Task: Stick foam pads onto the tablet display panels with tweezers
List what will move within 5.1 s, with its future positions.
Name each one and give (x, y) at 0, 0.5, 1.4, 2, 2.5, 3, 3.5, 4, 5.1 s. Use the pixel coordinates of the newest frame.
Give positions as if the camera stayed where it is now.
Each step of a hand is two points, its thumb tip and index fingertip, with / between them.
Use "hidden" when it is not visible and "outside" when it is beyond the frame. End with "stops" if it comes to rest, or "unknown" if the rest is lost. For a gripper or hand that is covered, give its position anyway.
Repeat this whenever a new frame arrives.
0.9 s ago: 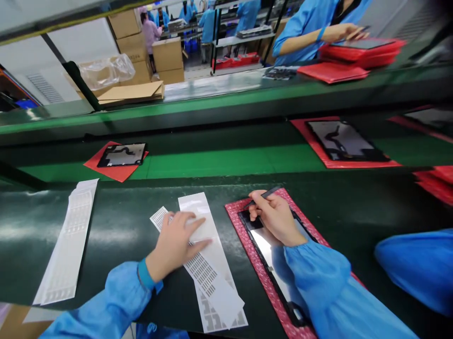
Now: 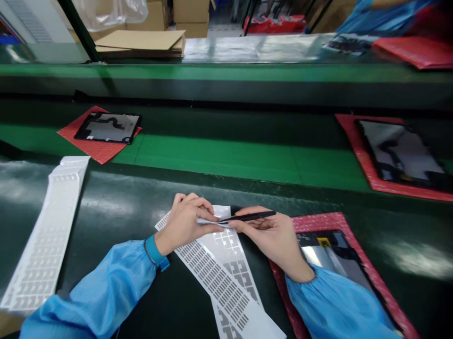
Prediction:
black tweezers: (248, 218) (281, 216) (338, 253) (340, 252) (342, 252) (350, 253) (394, 256) (315, 338) (357, 272)
narrow sheet of thin foam strips: (216, 278) (208, 282) (189, 272) (189, 272) (189, 272) (189, 272) (189, 272) (201, 277) (204, 264)
wide sheet of shaped foam pads: (230, 268) (224, 267) (216, 276) stops
small shaped foam pad: hidden (247, 221) (301, 272) (302, 272) stops
left hand: (229, 232)/(223, 224) (224, 240)/(223, 217) (300, 301)/(309, 294) (301, 300)/(311, 293) (305, 295)/(309, 275) (309, 304)/(306, 274) (303, 306)/(310, 274) outside/(238, 315) outside/(294, 321)
right hand: (232, 222)/(238, 218) (288, 212)/(286, 215) (323, 255)/(335, 223) (323, 254)/(339, 226) (322, 254)/(339, 225) (326, 258)/(357, 241) (372, 254)/(419, 242) outside/(291, 332) (338, 276)/(339, 264)

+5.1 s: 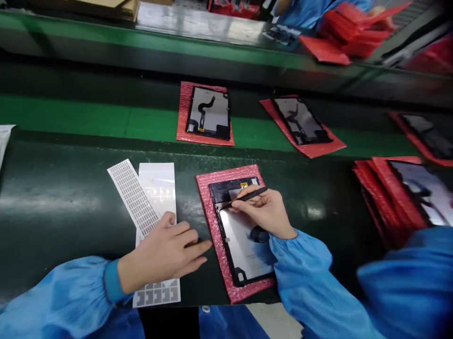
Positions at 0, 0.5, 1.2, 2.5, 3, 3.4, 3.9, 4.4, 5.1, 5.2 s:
black tweezers: (245, 197) (247, 198) (247, 198) (385, 217) (264, 182) (257, 179) (243, 180) (223, 181) (171, 179) (172, 178)
narrow sheet of thin foam strips: (142, 215) (142, 215) (142, 215) (142, 215) (142, 215) (142, 215) (142, 215) (153, 230) (150, 226) (150, 226)
tablet display panel: (246, 232) (246, 232) (246, 232) (311, 230) (36, 98) outside stops
red bubble wrap sleeve: (239, 233) (239, 233) (239, 233) (291, 196) (21, 101) outside stops
tablet display panel: (209, 113) (209, 113) (209, 113) (209, 113) (209, 113) (226, 165) (255, 257) (231, 214) stops
red bubble wrap sleeve: (205, 114) (205, 114) (205, 114) (205, 114) (205, 114) (229, 142) (280, 199) (229, 208) stops
left hand: (203, 256)/(207, 241) (224, 238)/(227, 225) (227, 236)/(222, 213) (238, 261)/(218, 198) (41, 75)/(46, 86) unknown
right hand: (232, 201)/(239, 197) (231, 203)/(239, 201) (230, 203)/(238, 201) (316, 196)/(303, 209) (249, 174)/(253, 169) (247, 175)/(248, 171) (263, 217)/(264, 202) (207, 166)/(195, 182) (163, 182)/(165, 177) (163, 182)/(165, 176)

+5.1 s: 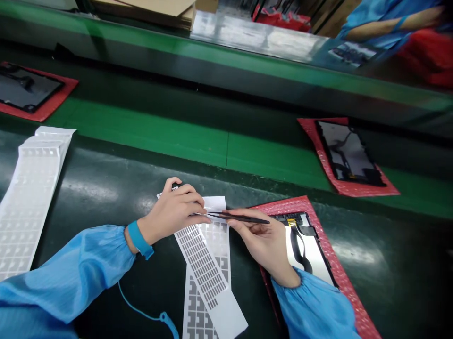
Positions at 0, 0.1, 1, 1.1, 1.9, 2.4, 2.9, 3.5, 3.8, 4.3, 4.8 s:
black tweezers: (239, 218) (241, 217) (241, 218) (240, 218) (308, 230) (310, 235) (310, 234) (309, 235) (310, 233) (331, 234) (260, 296)
narrow sheet of thin foam strips: (203, 265) (203, 265) (203, 263) (203, 264) (196, 254) stops
left hand: (214, 222)/(205, 215) (214, 222)/(205, 215) (212, 219)/(204, 215) (212, 220)/(204, 215) (246, 253)/(248, 252) (280, 278)/(279, 268) (278, 275)/(280, 269) (280, 286)/(276, 254) (283, 293)/(277, 250) (276, 321)/(284, 264) (226, 309)/(219, 299)
right hand: (228, 219)/(230, 212) (228, 219)/(230, 212) (228, 220)/(230, 214) (228, 219)/(230, 214) (306, 231)/(308, 205) (305, 237)/(311, 216) (305, 237)/(312, 216) (301, 238)/(313, 216) (299, 239)/(314, 216) (337, 239)/(325, 228) (249, 302)/(248, 292)

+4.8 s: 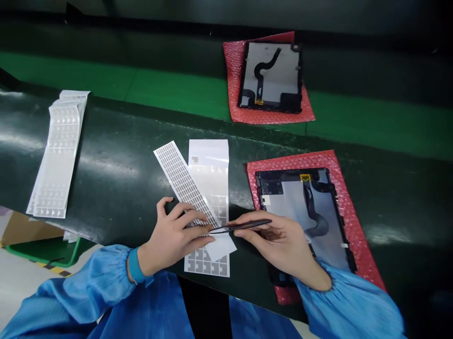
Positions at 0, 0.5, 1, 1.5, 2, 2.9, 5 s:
black tweezers: (243, 226) (236, 226) (312, 198) (312, 196) (312, 198) (311, 198) (366, 189)
narrow sheet of thin foam strips: (193, 201) (192, 200) (193, 192) stops
tablet display panel: (271, 77) (271, 77) (271, 77) (271, 77) (271, 77) (271, 77) (166, 9)
red bubble wrap sleeve: (267, 80) (267, 80) (267, 80) (267, 80) (267, 80) (267, 80) (131, 13)
thin foam strip: hidden (199, 233) (269, 201) (269, 199) (269, 200) (269, 200) hidden
left hand: (213, 237)/(208, 231) (215, 236)/(211, 231) (235, 232)/(239, 221) (272, 234)/(270, 213) (275, 242)/(270, 208) (278, 238)/(268, 203) (165, 13)/outside
right hand: (232, 230)/(233, 224) (232, 232)/(233, 227) (304, 200)/(307, 197) (302, 198)/(307, 195) (300, 200)/(307, 196) (297, 200)/(303, 195) (331, 177)/(327, 171)

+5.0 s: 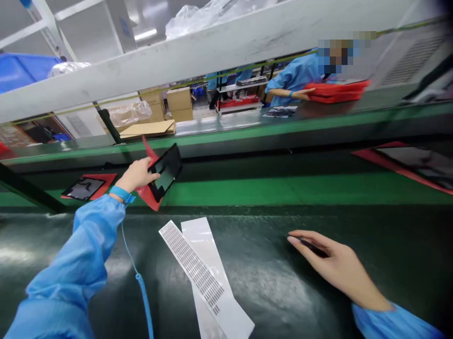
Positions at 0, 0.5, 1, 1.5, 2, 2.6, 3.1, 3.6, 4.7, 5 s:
black tweezers: (311, 247) (271, 242) (237, 239) (208, 235) (207, 236) (230, 219) (271, 242) (271, 242) (273, 241) (286, 243)
narrow sheet of thin foam strips: (202, 281) (202, 281) (199, 292) (202, 295) (200, 298) (197, 297) (188, 285) stops
wide sheet of shaped foam pads: (211, 278) (211, 278) (211, 278) (214, 290) (216, 291) (218, 296) (215, 294) stops
tablet display panel: (165, 172) (281, 319) (292, 291) stops
red bubble wrap sleeve: (151, 176) (298, 308) (281, 276) stops
small shaped foam pad: hidden hidden hidden hidden hidden (217, 232) (253, 261) stops
left hand: (165, 176)/(160, 170) (253, 250)/(254, 232) (197, 252)/(195, 229) (200, 249)/(196, 241) (200, 251)/(196, 242) (200, 253)/(195, 238) (256, 279)/(255, 272) (254, 279)/(256, 271) (259, 289)/(254, 260) (263, 296)/(256, 257)

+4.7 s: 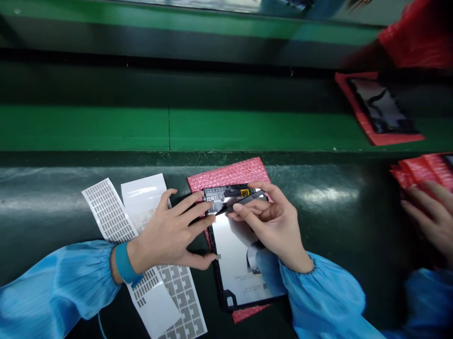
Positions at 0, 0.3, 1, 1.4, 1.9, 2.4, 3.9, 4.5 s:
black tweezers: (242, 202) (260, 206) (165, 294) (172, 288) (246, 220) (246, 220) hidden (336, 217)
narrow sheet of thin foam strips: (130, 256) (130, 256) (131, 258) (131, 260) (126, 239) stops
tablet display panel: (245, 247) (245, 247) (245, 247) (245, 247) (245, 247) (245, 247) (245, 247) (262, 243)
red bubble wrap sleeve: (237, 237) (237, 237) (237, 237) (237, 237) (237, 237) (237, 237) (237, 237) (264, 232)
small shaped foam pad: (212, 216) (212, 216) (210, 218) (210, 218) (210, 218) (210, 218) (210, 218) (221, 223)
thin foam strip: hidden hidden hidden (138, 315) (210, 225) (211, 224) hidden hidden
left hand: (214, 256)/(214, 221) (218, 265)/(217, 220) (145, 315)/(144, 297) (146, 319)/(144, 297) (210, 255)/(211, 241) (213, 247)/(215, 235) (206, 244)/(212, 222) (203, 230)/(188, 181)
right hand: (236, 204)/(249, 187) (256, 212)/(259, 195) (156, 303)/(156, 292) (168, 295)/(171, 283) (234, 223)/(238, 217) (236, 223)/(239, 217) (357, 194)/(344, 191) (316, 207)/(288, 208)

